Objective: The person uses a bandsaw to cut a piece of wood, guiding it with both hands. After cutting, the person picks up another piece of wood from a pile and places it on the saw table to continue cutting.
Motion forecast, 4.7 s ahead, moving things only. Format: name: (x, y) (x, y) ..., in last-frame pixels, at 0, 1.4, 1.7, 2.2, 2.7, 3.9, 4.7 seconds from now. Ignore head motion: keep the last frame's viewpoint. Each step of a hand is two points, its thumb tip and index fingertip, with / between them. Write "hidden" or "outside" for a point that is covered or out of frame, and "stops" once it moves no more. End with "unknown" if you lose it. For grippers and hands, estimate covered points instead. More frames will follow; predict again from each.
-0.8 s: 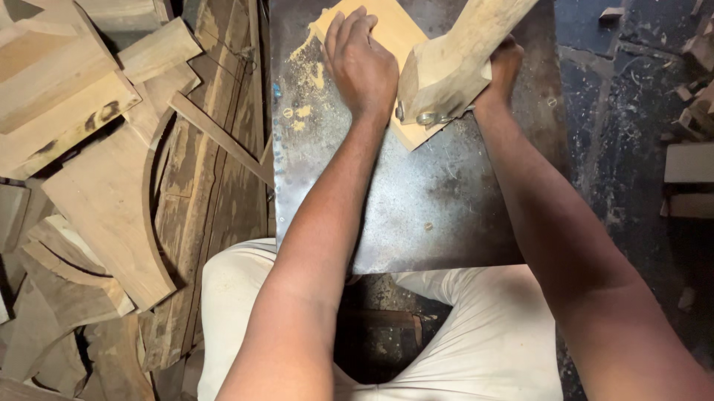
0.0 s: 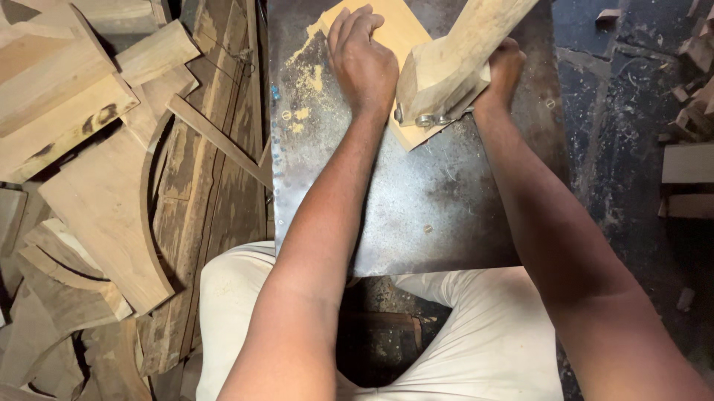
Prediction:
light wooden board: (402, 53) (406, 47) (406, 46) (407, 40) (376, 43) (357, 188) (365, 259)
left hand: (366, 40)/(376, 21) (372, 26)/(380, 17) (373, 21)/(380, 11) (407, 10)/(391, 1) (414, 22)/outside (415, 174)/(361, 135) (370, 237)/(351, 214)
right hand: (483, 39)/(478, 44) (478, 34)/(478, 37) (488, 32)/(481, 36) (477, 30)/(480, 28) (489, 31)/(486, 34) (499, 83)/(500, 82) (483, 116)/(486, 112)

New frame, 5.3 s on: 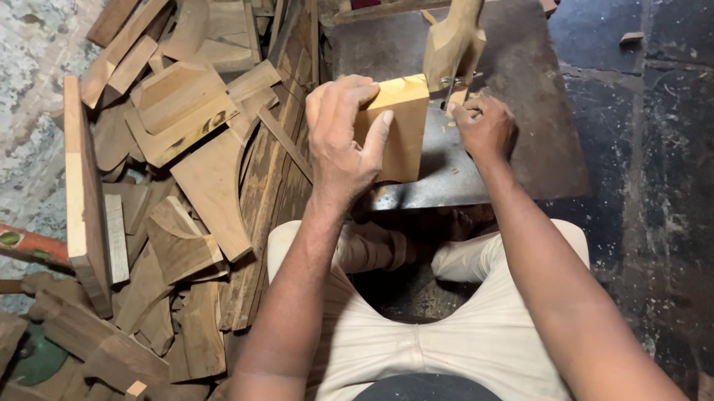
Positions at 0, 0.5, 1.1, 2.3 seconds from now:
light wooden board: (389, 129) (385, 126) (389, 127) (399, 118)
small wooden offcut: (456, 102) (482, 123) (506, 140) (597, 168)
right hand: (453, 107)/(465, 112) (495, 131)/(499, 136) (497, 153)/(521, 132) (594, 181)/(583, 175)

